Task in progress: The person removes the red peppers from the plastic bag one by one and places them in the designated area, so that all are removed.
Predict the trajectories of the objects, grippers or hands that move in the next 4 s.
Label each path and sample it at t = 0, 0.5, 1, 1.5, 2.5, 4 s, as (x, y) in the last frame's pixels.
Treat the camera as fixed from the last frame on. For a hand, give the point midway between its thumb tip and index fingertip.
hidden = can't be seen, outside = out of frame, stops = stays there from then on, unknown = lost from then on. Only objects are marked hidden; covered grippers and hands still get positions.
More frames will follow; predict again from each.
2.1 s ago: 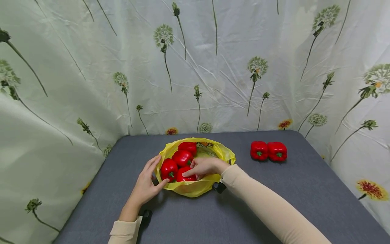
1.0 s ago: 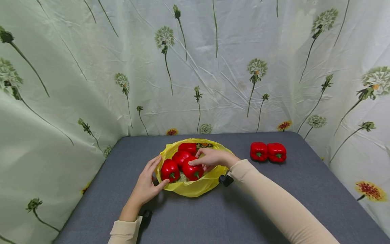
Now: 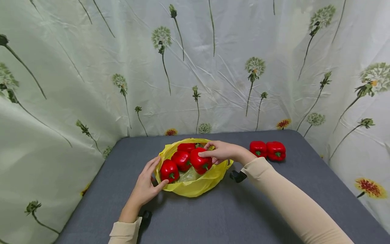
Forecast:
red bell pepper: (201, 161) (209, 156) (212, 157) (219, 156) (235, 154) (266, 147)
right hand: (200, 154) (209, 151) (213, 152) (220, 150) (236, 147) (269, 140)

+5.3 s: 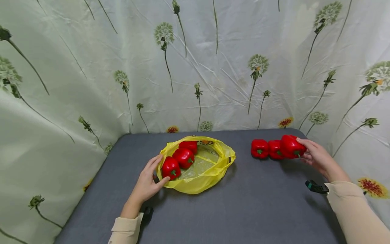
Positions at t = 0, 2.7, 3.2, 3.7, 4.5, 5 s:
red bell pepper: (292, 147) hidden (295, 155) stops

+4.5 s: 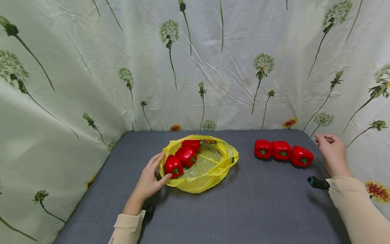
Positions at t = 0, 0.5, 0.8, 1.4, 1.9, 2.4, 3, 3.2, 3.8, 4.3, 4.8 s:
right hand: (317, 135) (296, 126) (279, 124) (259, 125) (247, 127) (231, 131) (212, 132) (206, 134) (196, 139) (189, 142) (179, 148)

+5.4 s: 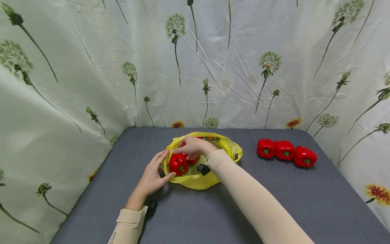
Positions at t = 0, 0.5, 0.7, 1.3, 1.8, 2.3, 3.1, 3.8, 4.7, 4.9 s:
red bell pepper: (179, 164) (179, 164) (177, 165) (176, 167) (177, 167) (177, 168) (178, 165) (188, 155) (202, 150) (206, 150)
right hand: (174, 155) (176, 158) (176, 159) (175, 162) (175, 164) (173, 164) (174, 160) (183, 148) (199, 141) (203, 140)

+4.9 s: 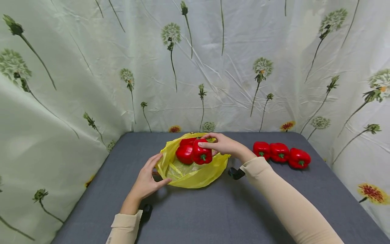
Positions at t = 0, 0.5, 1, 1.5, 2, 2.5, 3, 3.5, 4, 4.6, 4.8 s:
red bell pepper: (202, 152) (211, 154) (220, 155) (228, 156) (234, 159) (241, 163) (248, 166) (254, 169) (259, 169) (263, 170) (263, 169)
right hand: (199, 143) (209, 145) (219, 146) (227, 148) (233, 150) (240, 154) (246, 158) (253, 160) (260, 161) (265, 163) (266, 163)

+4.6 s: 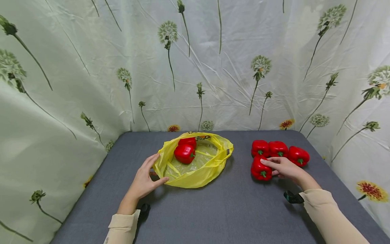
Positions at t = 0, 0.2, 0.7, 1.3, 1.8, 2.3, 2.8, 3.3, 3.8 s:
right hand: (264, 161) (265, 161) (265, 161) (265, 160) (265, 160) (265, 160) (265, 160) (268, 158) (270, 149)

